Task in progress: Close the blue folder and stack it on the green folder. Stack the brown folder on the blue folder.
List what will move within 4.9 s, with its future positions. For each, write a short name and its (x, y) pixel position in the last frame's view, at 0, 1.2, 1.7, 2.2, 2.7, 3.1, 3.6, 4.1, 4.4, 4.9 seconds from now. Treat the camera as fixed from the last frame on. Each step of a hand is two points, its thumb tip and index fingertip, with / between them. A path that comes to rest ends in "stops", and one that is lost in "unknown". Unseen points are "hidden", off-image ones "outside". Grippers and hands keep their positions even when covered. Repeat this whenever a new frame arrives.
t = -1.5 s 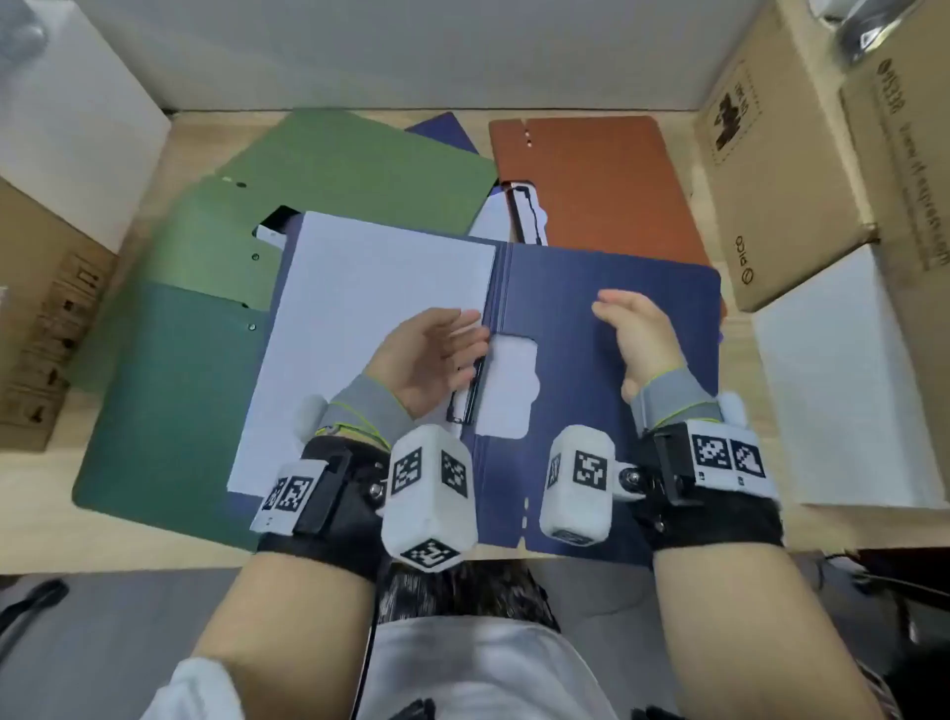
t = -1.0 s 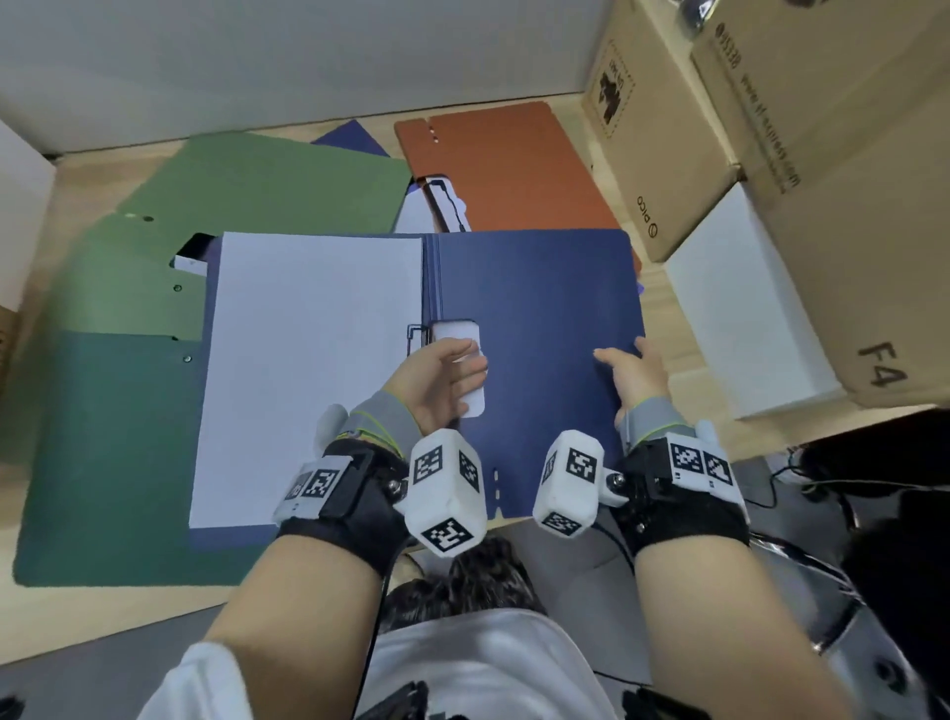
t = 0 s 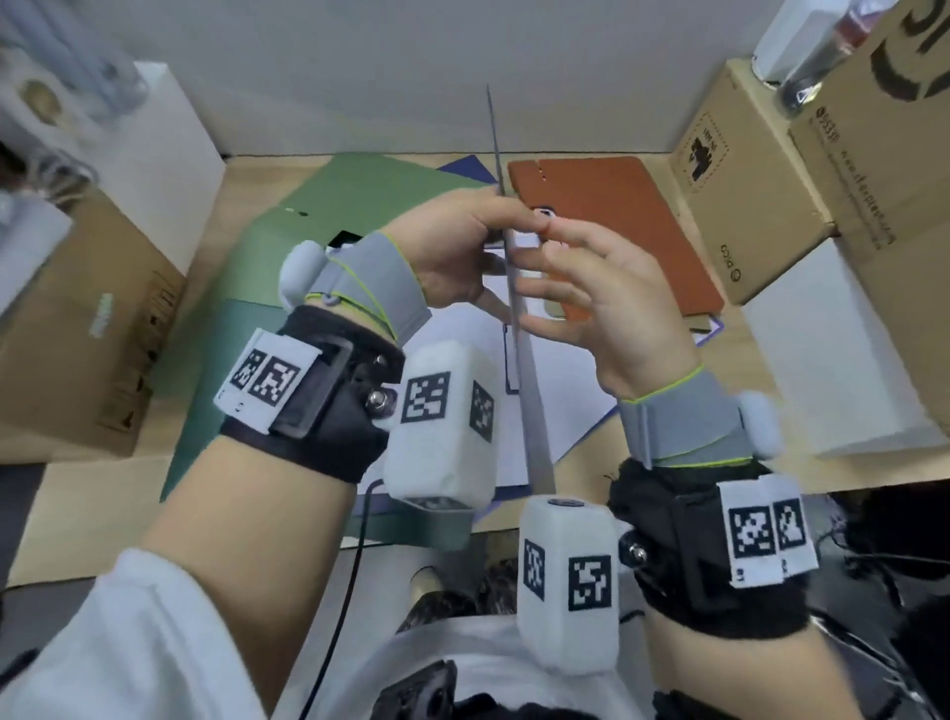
navy blue folder: (512, 349) (455, 369) (498, 274) (541, 262) (509, 260) (463, 301) (470, 326) (476, 348) (371, 240) (362, 210)
brown folder: (623, 215) (623, 215) (623, 215) (623, 215) (623, 215) (623, 215) (645, 155) (572, 165) (539, 227) (517, 249)
left hand: (545, 235)/(546, 227) (401, 318)/(377, 331) (466, 210)/(460, 179) (548, 212)/(549, 147) (443, 281)/(434, 268) (401, 303)/(390, 285) (400, 328)/(391, 314) (420, 297)/(429, 294) (448, 279)/(437, 300) (447, 310)/(434, 284)
right hand: (539, 251)/(523, 225) (529, 355)/(526, 364) (623, 288)/(645, 286) (619, 232)/(594, 234) (604, 280)/(583, 278) (609, 307)/(604, 316) (601, 262)/(599, 276) (534, 298)/(527, 292) (522, 350)/(522, 364) (624, 312)/(613, 318)

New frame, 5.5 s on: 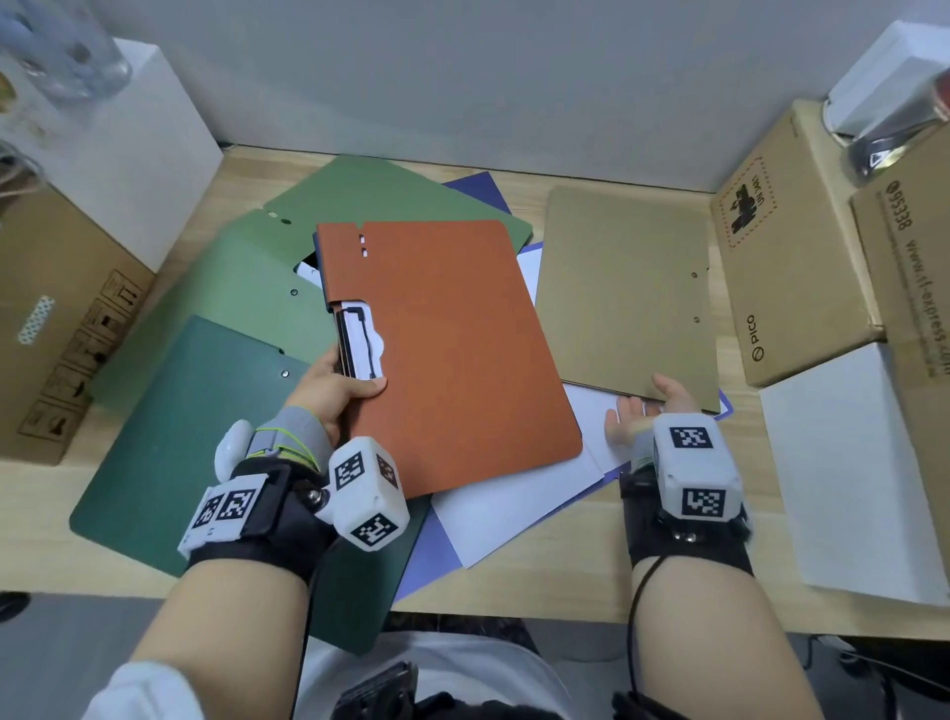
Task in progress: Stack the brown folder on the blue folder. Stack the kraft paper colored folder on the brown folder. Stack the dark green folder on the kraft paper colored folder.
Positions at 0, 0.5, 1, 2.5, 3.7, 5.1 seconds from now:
navy blue folder: hidden hidden hidden (508, 86) hidden (556, 305)
brown folder: (445, 349) (448, 359) (411, 452) (650, 200) (700, 322) (572, 303)
kraft paper colored folder: (628, 294) (661, 233) (458, 325) (484, 292) (626, 405) (663, 409)
dark green folder: (193, 438) (193, 438) (193, 438) (193, 438) (193, 438) (319, 462)
left hand: (385, 386)/(379, 343) (380, 389)/(377, 345) (338, 311)/(380, 330) (412, 323)/(380, 278) (577, 387)/(566, 374) (389, 431)/(409, 389)
right hand: (646, 375)/(634, 378) (636, 314)/(658, 297) (531, 424)/(547, 417) (555, 344)/(590, 302) (706, 405)/(727, 389) (409, 439)/(416, 431)

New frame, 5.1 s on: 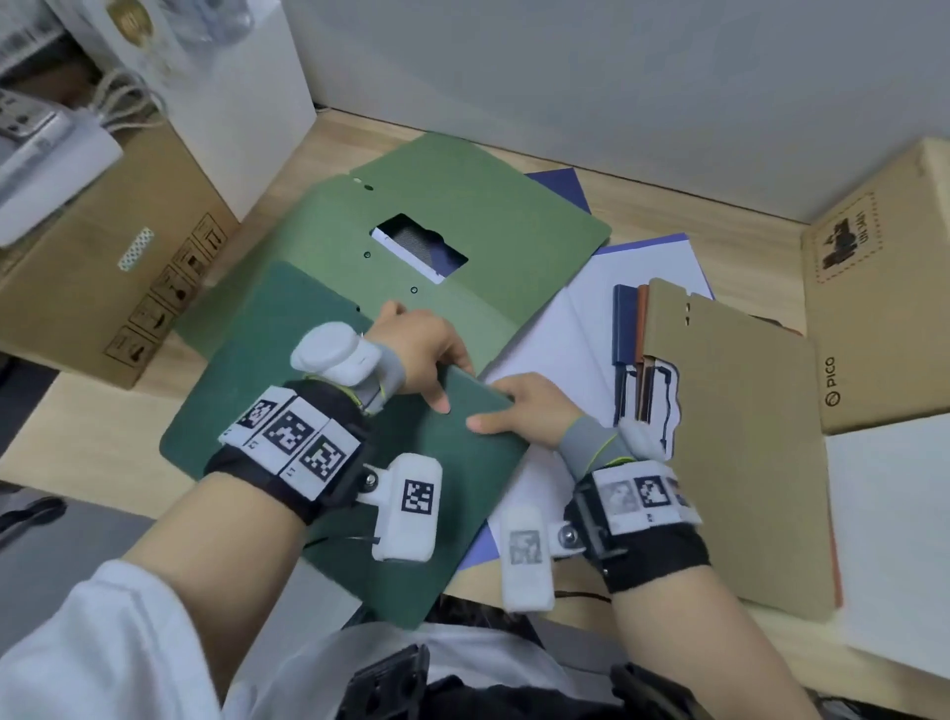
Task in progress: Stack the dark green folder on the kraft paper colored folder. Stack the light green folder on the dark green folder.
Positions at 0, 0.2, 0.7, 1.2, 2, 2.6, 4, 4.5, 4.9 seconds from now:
dark green folder: (378, 430) (459, 354) (658, 210) (755, 431) (744, 430) (744, 430) (744, 430) (744, 430) hidden
light green folder: (416, 245) (416, 245) (416, 245) (416, 245) (416, 245) (401, 247) (565, 157) (718, 419) (723, 433)
left hand: (447, 412)/(470, 374) (549, 300)/(553, 264) (719, 211)/(708, 219) (689, 431)/(706, 426) (487, 282)/(450, 252) (437, 231)/(359, 240) (485, 276)/(499, 160) (640, 425)/(654, 403) (661, 439)/(652, 404)
right hand: (466, 423)/(473, 417) (555, 338)/(553, 332) (770, 343)/(806, 280) (653, 508)/(689, 420) (580, 330)/(595, 307) (510, 261)/(534, 268) (682, 264)/(727, 228) (794, 472)/(827, 450) (773, 485)/(806, 478)

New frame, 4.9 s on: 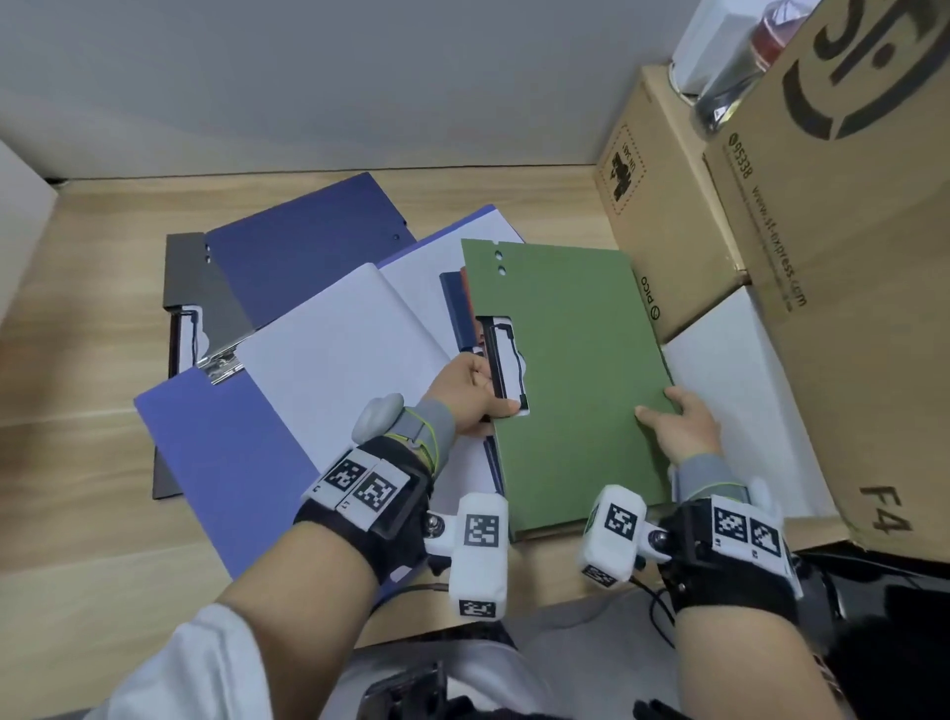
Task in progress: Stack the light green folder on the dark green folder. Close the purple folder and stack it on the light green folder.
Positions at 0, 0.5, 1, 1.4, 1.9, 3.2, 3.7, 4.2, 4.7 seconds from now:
light green folder: (576, 379) (594, 356) stops
purple folder with paper: (334, 379) (334, 379) (334, 379) (226, 486) (202, 459) (185, 328) (333, 303) (299, 342) (56, 314)
left hand: (516, 408)/(496, 380) (349, 371)/(314, 351) (254, 445)/(247, 448) (213, 453)/(205, 451) (162, 392)/(163, 378) (278, 319)/(286, 338) (328, 352)/(335, 370) (288, 354)/(289, 361) (159, 297)/(166, 287)
right hand: (631, 407)/(658, 389) (471, 333)/(469, 306) (408, 378)/(433, 345) (429, 378)/(449, 347) (434, 363)/(451, 344) (412, 243)/(375, 281) unknown

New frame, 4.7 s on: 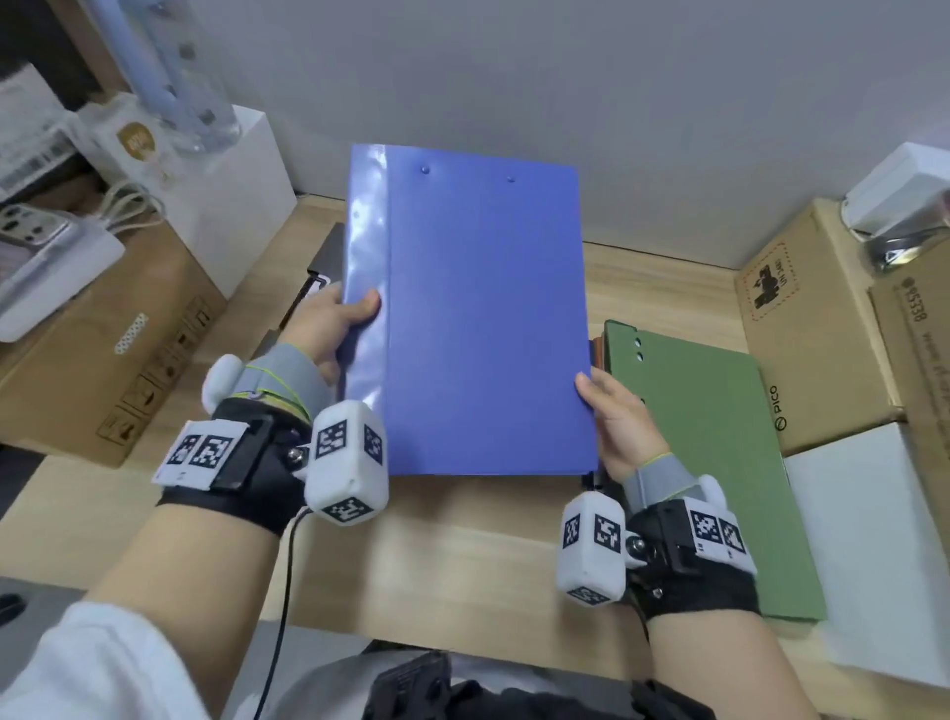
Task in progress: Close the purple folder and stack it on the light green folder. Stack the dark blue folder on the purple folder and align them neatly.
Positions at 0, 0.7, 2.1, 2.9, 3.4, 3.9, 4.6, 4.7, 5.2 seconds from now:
purple folder with paper: (468, 315) (686, 451) (647, 391) stops
dark blue folder: (470, 286) (470, 286) (437, 310) (459, 317) (571, 261) (470, 305) (418, 393) (414, 407) (413, 405)
dark gray folder: (324, 267) (324, 267) (320, 300) (320, 308) (370, 357) (397, 411) (426, 323) (431, 307) hidden
left hand: (382, 300)/(389, 294) (604, 423)/(594, 406) (381, 377)/(374, 337) (395, 410)/(378, 339) (411, 410)/(398, 387) (349, 410)/(340, 425) (341, 408)/(347, 358) (333, 415)/(338, 377) (357, 401)/(338, 402)
right hand: (568, 379)/(560, 370) (717, 486)/(733, 470) (494, 386)/(522, 363) (537, 376)/(529, 366) (640, 288)/(620, 259) (503, 333)/(492, 290) (471, 399)/(501, 364) (464, 417)/(494, 390) (489, 401)/(514, 391)

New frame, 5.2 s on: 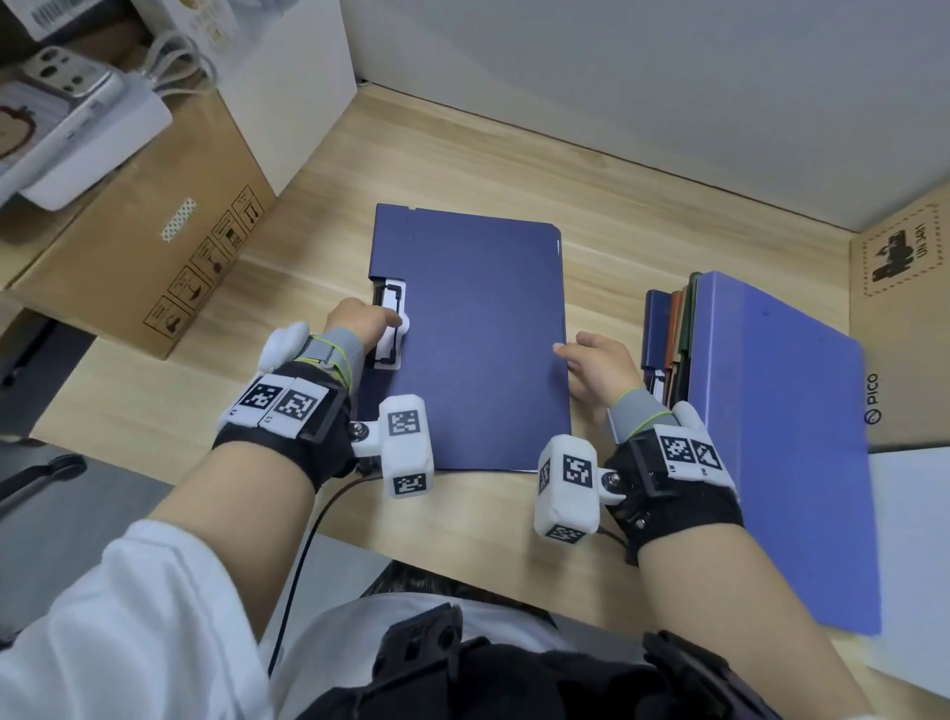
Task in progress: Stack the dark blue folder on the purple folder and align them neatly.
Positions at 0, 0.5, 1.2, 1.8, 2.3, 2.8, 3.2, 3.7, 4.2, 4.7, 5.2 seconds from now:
navy blue folder: (655, 327) (655, 327) (655, 327) (655, 327) (618, 302) (768, 206) outside (778, 83) (780, 104) (782, 107) (772, 122)
brown folder: (674, 327) (674, 327) hidden hidden hidden hidden hidden (755, 96) (748, 114) (759, 120) (743, 131)
kraft paper colored folder: hidden hidden hidden hidden hidden hidden hidden (756, 107) (747, 122) (759, 126) (737, 136)
dark green folder: (686, 319) (686, 319) hidden hidden hidden hidden outside (727, 122) (720, 138) (728, 149) (713, 157)
light green folder: hidden hidden hidden hidden hidden hidden (873, 11) (744, 140) (735, 153) (742, 168) (722, 175)
purple folder with paper: (784, 438) (784, 438) (784, 438) (784, 438) (827, 338) (796, 297) (925, 42) (761, 161) (749, 172) (757, 187) (731, 192)
dark blue folder: (468, 338) (479, 342) (758, 446) (754, 456) (709, 450) (654, 428) (725, 270) (673, 316) (667, 315) (664, 323) (657, 326)
dark gray folder: hidden hidden (674, 301) (686, 303) (654, 299) (595, 267) (553, 107) (708, 183) (700, 193) (706, 208) (688, 213)
left hand: (407, 325)/(385, 323) (421, 288)/(414, 300) (712, 395)/(690, 388) (750, 406)/(686, 412) (685, 397)/(659, 416) (622, 349)/(612, 379) (596, 273)/(596, 254) (545, 368)/(564, 295) (554, 341)/(566, 274) (551, 367)/(569, 292) (530, 354)/(552, 295)
right hand: (549, 346)/(574, 338) (582, 331)/(580, 334) (821, 434)/(817, 440) (822, 443)/(842, 448) (784, 439)/(769, 445) (746, 391)/(723, 398) (864, 286)/(861, 258) (741, 356)/(783, 302) (719, 348)/(801, 299) (706, 370)/(782, 314) (700, 370)/(774, 322)

